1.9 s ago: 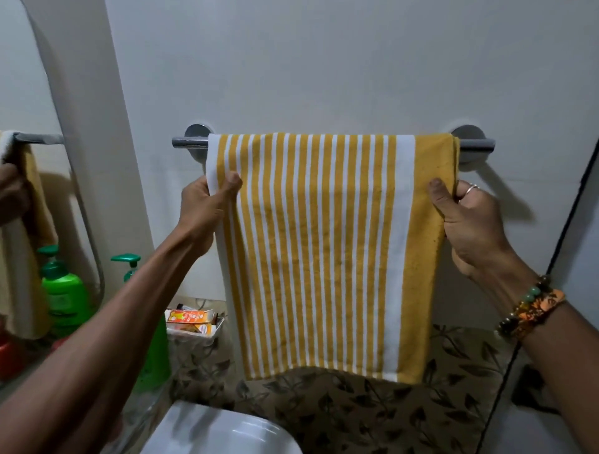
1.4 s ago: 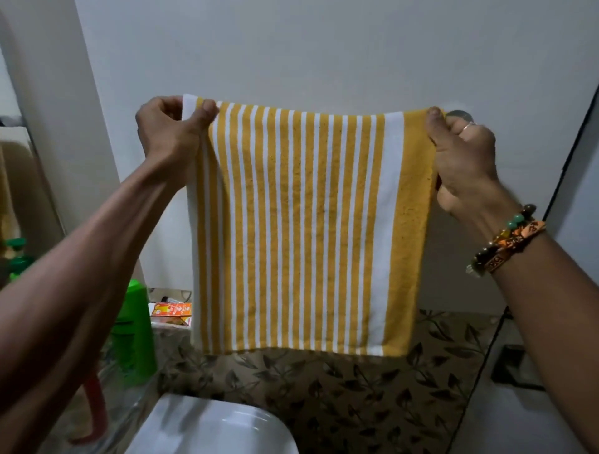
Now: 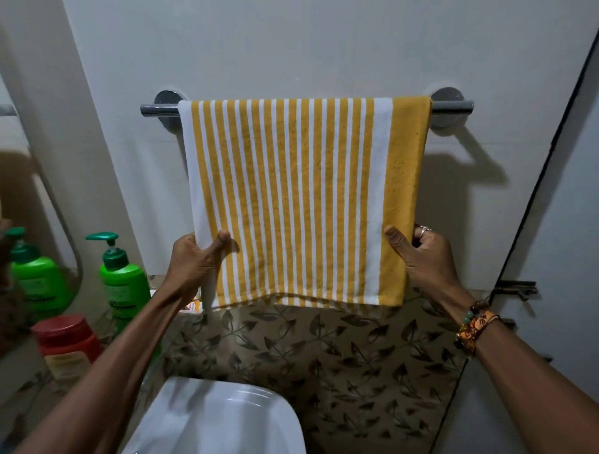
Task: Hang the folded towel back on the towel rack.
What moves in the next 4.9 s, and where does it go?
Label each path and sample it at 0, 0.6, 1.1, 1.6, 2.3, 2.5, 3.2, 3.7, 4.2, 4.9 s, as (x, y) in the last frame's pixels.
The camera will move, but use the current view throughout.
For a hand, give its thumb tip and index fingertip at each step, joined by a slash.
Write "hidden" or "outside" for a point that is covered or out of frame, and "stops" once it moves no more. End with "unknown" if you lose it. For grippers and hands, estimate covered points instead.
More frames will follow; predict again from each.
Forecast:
left hand: (226, 231)/(228, 242) (227, 256)/(226, 258) (232, 258)/(225, 262) (232, 268)/(234, 268) (231, 269)/(198, 258) (237, 261)/(200, 245) (348, 250)/(336, 243) (389, 254)/(361, 238) (435, 262)/(387, 241) (381, 268)/(389, 264)
right hand: (386, 230)/(386, 235) (377, 258)/(385, 261) (369, 271)/(392, 271) (378, 277)/(395, 300) (386, 281)/(424, 258) (433, 257)/(432, 250) (433, 207)/(409, 235) (407, 216)/(393, 236) (417, 225)/(402, 235) (396, 235)/(397, 239)

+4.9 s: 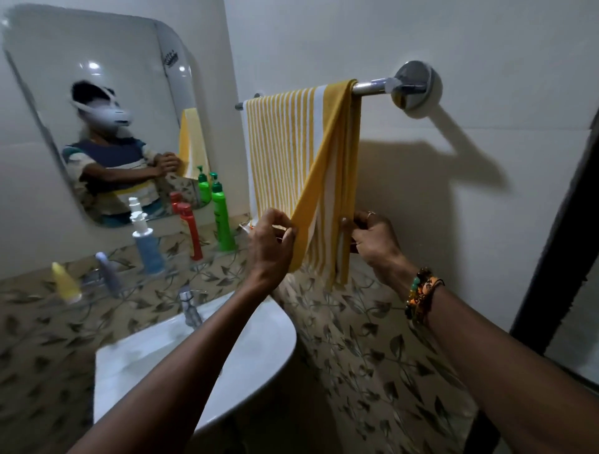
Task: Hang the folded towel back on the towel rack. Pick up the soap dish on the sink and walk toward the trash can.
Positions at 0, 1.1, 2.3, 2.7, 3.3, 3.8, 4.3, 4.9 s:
yellow and white striped towel: (298, 178) (295, 174) (291, 166) (293, 171) (291, 168) (297, 173) (301, 172) (304, 175)
left hand: (292, 229)/(289, 225) (326, 230)/(317, 223) (305, 239)/(305, 236) (321, 239)/(317, 232) (331, 240)/(319, 228) (329, 252)/(327, 247) (316, 281)/(310, 274) (151, 301)/(135, 271)
right hand: (342, 216)/(333, 217) (338, 236)/(325, 223) (338, 231)/(344, 224) (336, 227)/(340, 217) (332, 233)/(330, 226) (334, 231)/(336, 226) (324, 239)/(329, 234) (182, 283)/(210, 245)

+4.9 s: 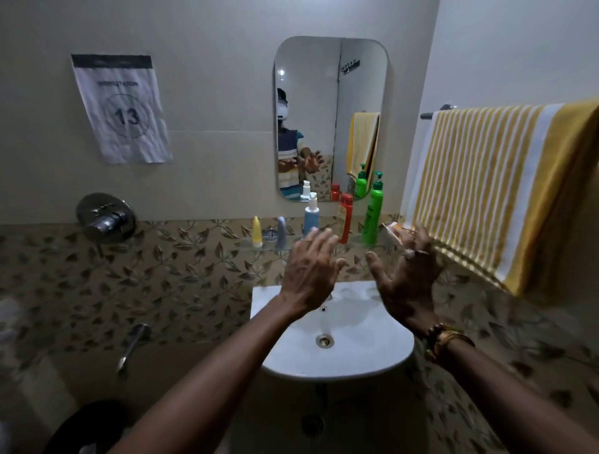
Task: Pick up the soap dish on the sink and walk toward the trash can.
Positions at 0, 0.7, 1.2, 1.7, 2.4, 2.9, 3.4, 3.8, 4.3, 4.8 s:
left hand: (342, 259)/(334, 235) (286, 262)/(260, 226) (312, 249)/(281, 215) (308, 250)/(281, 217) (280, 234)/(255, 207) (292, 235)/(270, 209) (296, 224)/(274, 198) (277, 211)/(257, 186) (284, 214)/(269, 189) (326, 212)/(316, 188)
right hand: (372, 253)/(397, 231) (306, 276)/(319, 239) (330, 253)/(342, 221) (326, 257)/(338, 226) (306, 241)/(315, 211) (312, 237)/(320, 208) (311, 229)/(320, 202) (298, 218)/(306, 191) (311, 208)/(320, 186) (344, 207)/(355, 187)

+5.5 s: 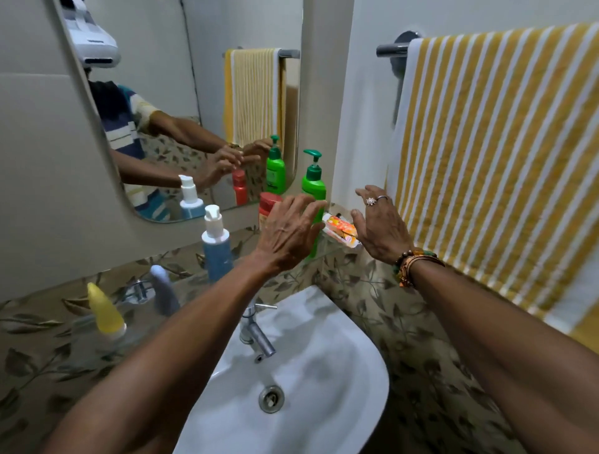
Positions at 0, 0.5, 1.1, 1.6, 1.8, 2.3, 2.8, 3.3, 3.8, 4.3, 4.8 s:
clear soap dish with colorful wrappers: (342, 231) (342, 228) (337, 227) (337, 226) (340, 231) (349, 239) (345, 262) (337, 261) (312, 291) (257, 340) outside
left hand: (320, 224)/(319, 203) (343, 243)/(333, 225) (347, 245)/(342, 230) (348, 244)/(344, 239) (345, 243)/(339, 245) (344, 252)/(346, 249) (334, 264)/(327, 259) (325, 258)/(321, 267) (305, 288)/(303, 299) (248, 343)/(242, 359) outside
right hand: (356, 210)/(360, 191) (362, 212)/(364, 204) (355, 224)/(357, 235) (347, 227)/(352, 234) (350, 234)/(354, 239) (361, 246)/(360, 252) (349, 270)/(349, 274) (344, 275)/(342, 276) (323, 303)/(320, 305) (273, 358)/(271, 353) outside

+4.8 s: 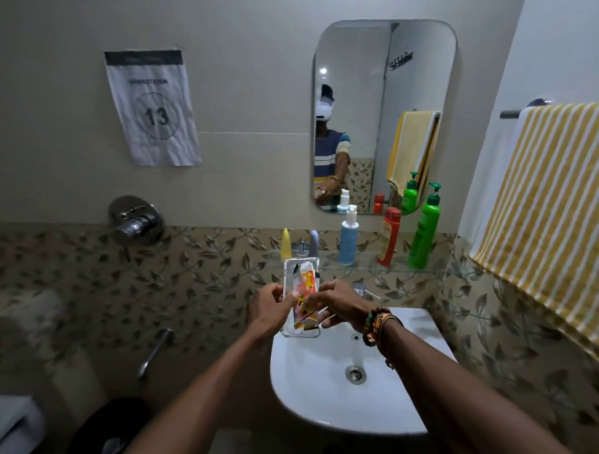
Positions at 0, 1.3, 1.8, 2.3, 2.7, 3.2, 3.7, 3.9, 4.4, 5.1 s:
clear soap dish with colorful wrappers: (302, 297) outside outside outside outside outside outside outside outside outside
left hand: (295, 291)/(289, 299) outside outside outside outside outside outside outside outside outside
right hand: (308, 300)/(308, 304) outside outside outside outside outside outside outside outside outside

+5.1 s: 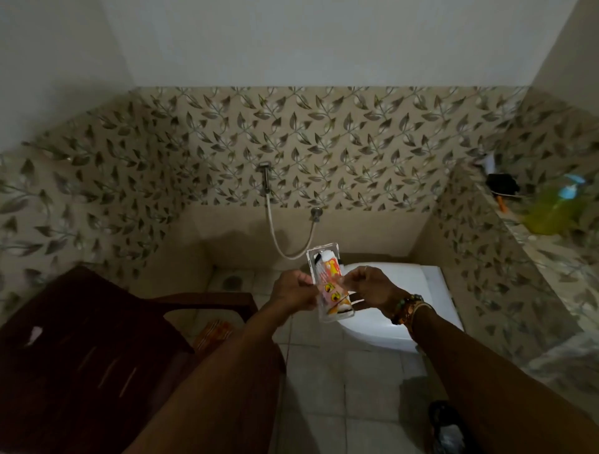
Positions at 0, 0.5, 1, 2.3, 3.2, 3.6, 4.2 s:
clear soap dish with colorful wrappers: (330, 282) (325, 259) (369, 227) (550, 284) outside outside outside
left hand: (321, 291)/(312, 286) (317, 264)/(311, 265) (361, 227)/(356, 223) (537, 277)/(533, 267) outside outside (598, 393)/outside
right hand: (337, 282)/(343, 285) (332, 256)/(332, 259) (373, 229)/(370, 229) (552, 288)/(550, 298) outside outside outside

